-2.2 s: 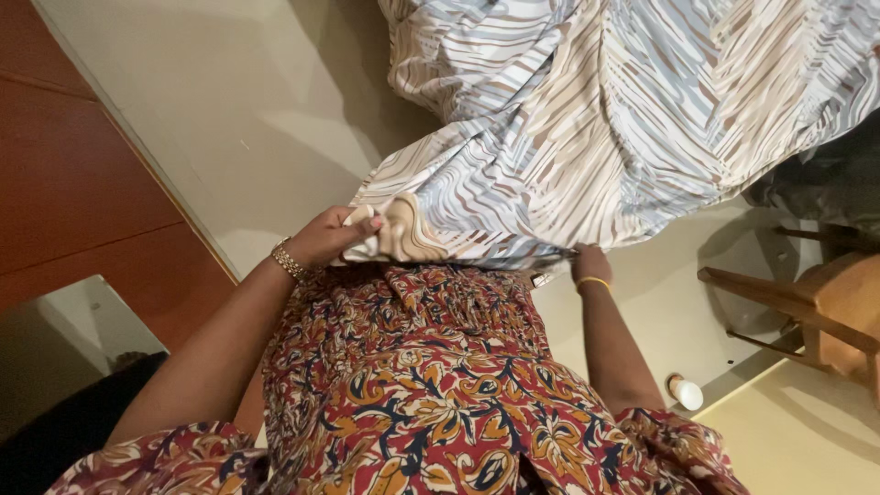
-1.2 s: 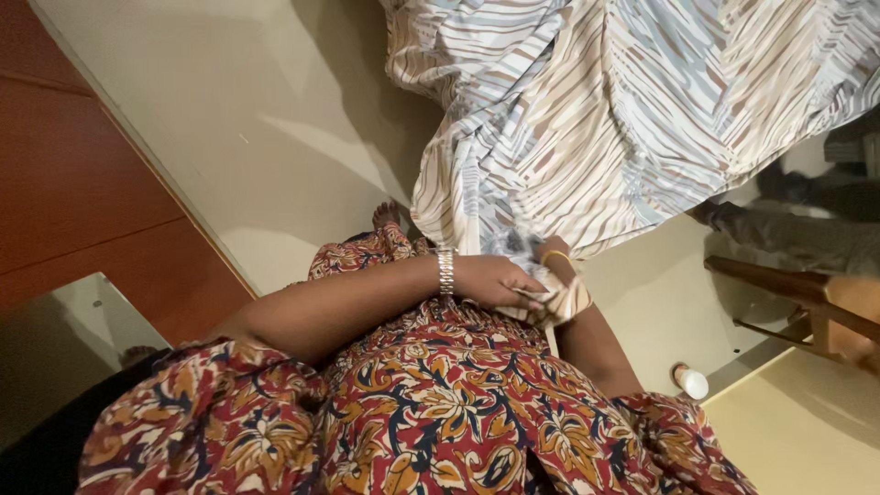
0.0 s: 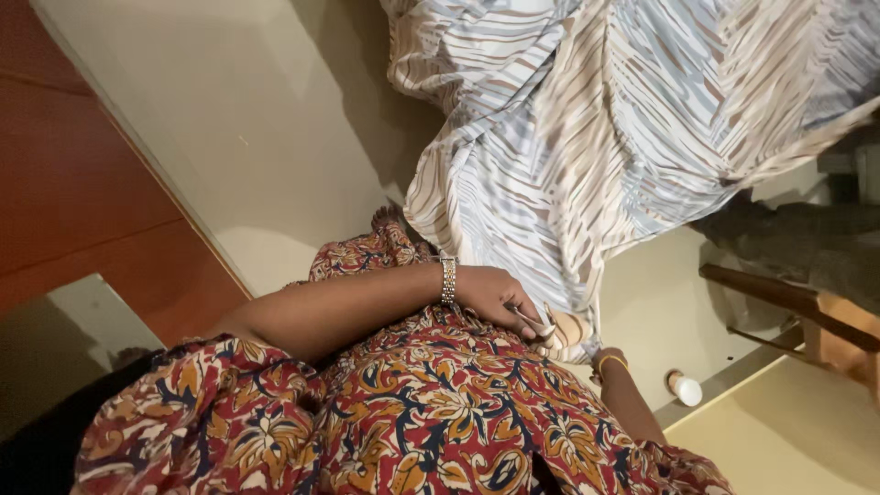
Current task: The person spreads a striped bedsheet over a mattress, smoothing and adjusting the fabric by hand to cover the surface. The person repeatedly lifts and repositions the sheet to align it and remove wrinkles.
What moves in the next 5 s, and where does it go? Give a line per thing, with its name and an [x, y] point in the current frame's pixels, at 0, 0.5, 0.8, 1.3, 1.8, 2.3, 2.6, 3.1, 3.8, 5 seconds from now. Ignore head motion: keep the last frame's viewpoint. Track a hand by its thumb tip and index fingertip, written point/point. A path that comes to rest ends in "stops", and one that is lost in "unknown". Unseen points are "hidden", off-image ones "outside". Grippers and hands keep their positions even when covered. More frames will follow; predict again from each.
striped bedsheet: [584, 124] [582, 146] [574, 161] [582, 180] [591, 176] [563, 157] [548, 159] [571, 128] [532, 114] [587, 28]
left hand: [524, 338]/[539, 334] [533, 320]/[538, 318] [557, 297]/[554, 275] [467, 269]/[472, 262] [458, 280]/[452, 271] [498, 287]/[510, 258] [419, 255]/[432, 229] [348, 251]/[353, 234] [317, 138]/[298, 138] [499, 97]/[504, 71]
right hand: [593, 345]/[609, 350] [582, 294]/[584, 294] [554, 306]/[550, 297] [674, 396]/[665, 389] [552, 377]/[555, 388] [525, 278]/[520, 266] [546, 261]/[562, 254] [583, 227]/[586, 233] [628, 94]/[647, 63] [631, 87]/[618, 67]

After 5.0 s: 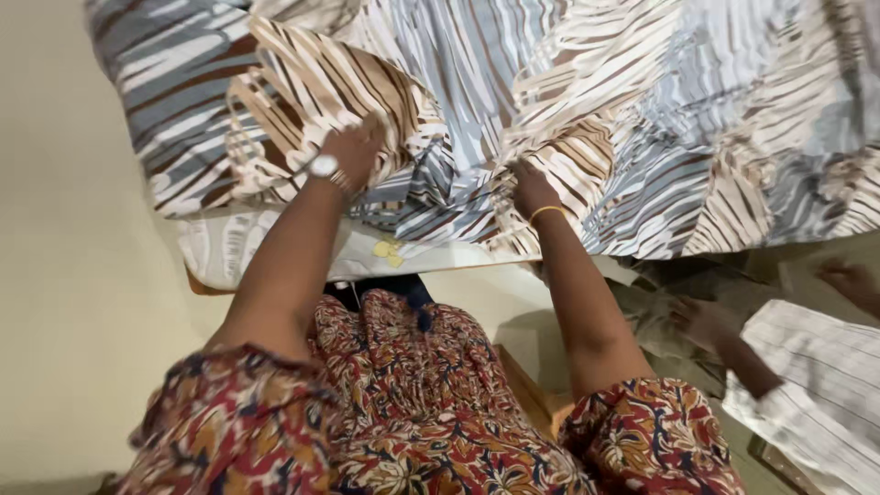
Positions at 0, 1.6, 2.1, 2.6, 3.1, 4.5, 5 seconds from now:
striped bedsheet: [488, 117] [461, 156] [455, 163] [440, 171] [430, 171] [431, 201] [441, 205]
left hand: [365, 155]/[381, 128] [307, 55]/[295, 46] [312, 233]/[300, 191] [266, 231]/[263, 205] [186, 226]/[171, 212] [215, 153]/[225, 118] [184, 140]/[170, 126]
right hand: [519, 193]/[513, 167] [574, 143]/[589, 117] [482, 262]/[493, 227] [479, 263]/[489, 225] [496, 266]/[496, 236] [512, 212]/[515, 180] [536, 201]/[541, 189]

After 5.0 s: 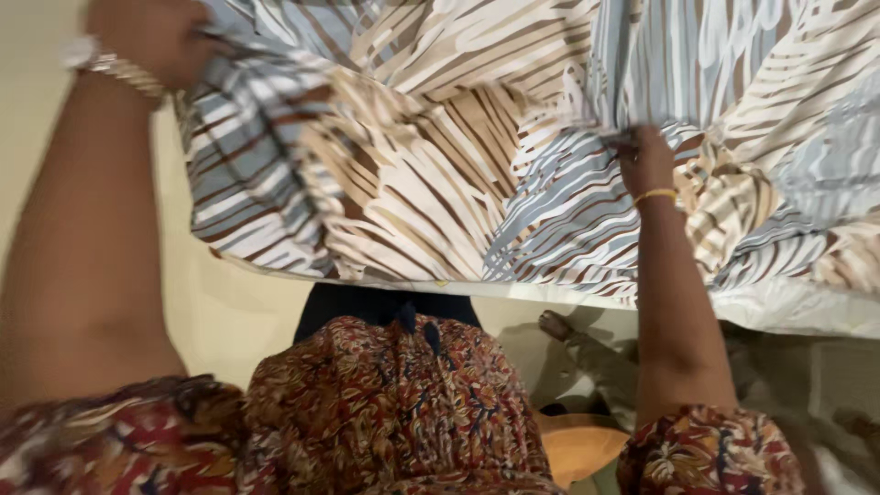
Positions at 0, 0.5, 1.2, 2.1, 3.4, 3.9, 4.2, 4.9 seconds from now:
striped bedsheet: [509, 144] [502, 151] [485, 153] [487, 169] [452, 148] [417, 138] [380, 119] [357, 128]
right hand: [618, 147]/[626, 132] [640, 155]/[667, 117] [677, 260]/[650, 266] [644, 293]/[643, 294] [632, 281]/[626, 275] [647, 278]/[642, 274] [635, 256]/[630, 253] [655, 173]/[647, 176]

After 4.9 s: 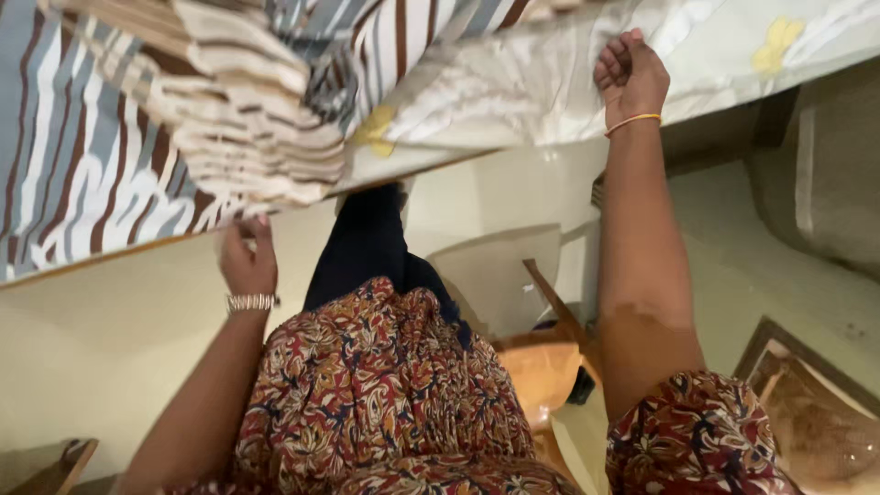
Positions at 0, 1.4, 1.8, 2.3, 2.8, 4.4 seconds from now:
striped bedsheet: [206, 103] [427, 122] [447, 117] [450, 123] [441, 134] [386, 115]
left hand: [270, 215]/[252, 221] [261, 253]/[260, 252] [298, 252]/[312, 264] [336, 267]/[328, 296] [384, 198]/[380, 191] [398, 248]/[392, 276]
right hand: [637, 36]/[627, 43] [741, 140]/[749, 153] [699, 132]/[726, 140] [721, 150]/[730, 161] [701, 158]/[722, 165] [526, 195]/[518, 207]

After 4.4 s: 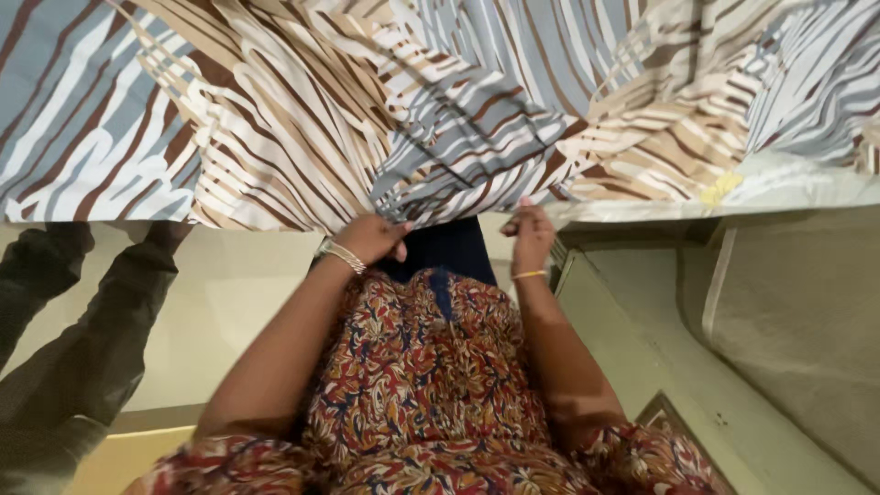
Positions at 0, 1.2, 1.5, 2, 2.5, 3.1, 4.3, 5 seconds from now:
striped bedsheet: [419, 110] [414, 84] [416, 69] [396, 37] [433, 106] [448, 115] [423, 112] [454, 105]
right hand: [524, 200]/[515, 210] [519, 74]/[533, 48] [608, 120]/[623, 95] [644, 119]/[679, 92] [532, 202]/[523, 213] [518, 221]/[514, 223] [575, 202]/[571, 204] [585, 170]/[594, 151]

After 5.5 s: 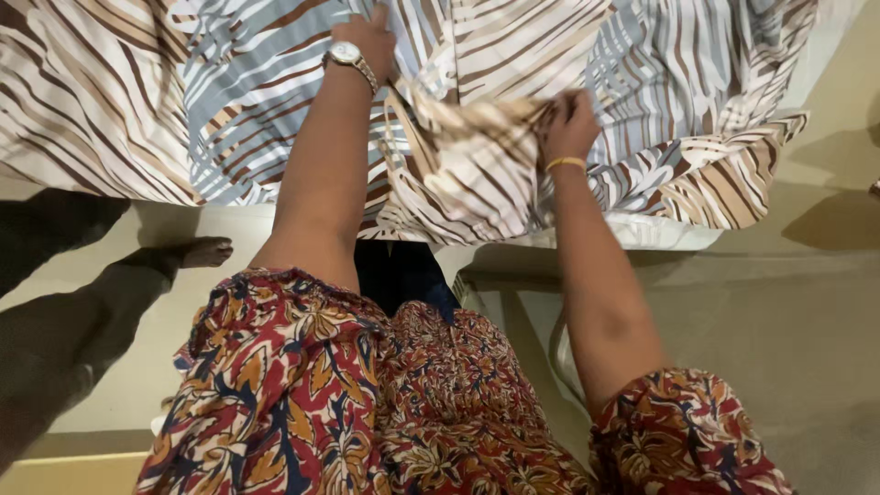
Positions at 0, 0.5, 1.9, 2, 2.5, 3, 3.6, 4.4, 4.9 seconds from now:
striped bedsheet: [419, 110] [410, 115] [385, 134] [385, 134] [403, 156] [406, 162] [375, 152] [379, 148] [441, 171]
right hand: [563, 97]/[564, 99] [553, 69]/[573, 41] [558, 251]/[557, 257] [575, 252]/[570, 259] [619, 241]/[613, 251] [636, 203]/[629, 206] [578, 301]/[575, 310] [618, 287]/[623, 276] [745, 251]/[753, 239]

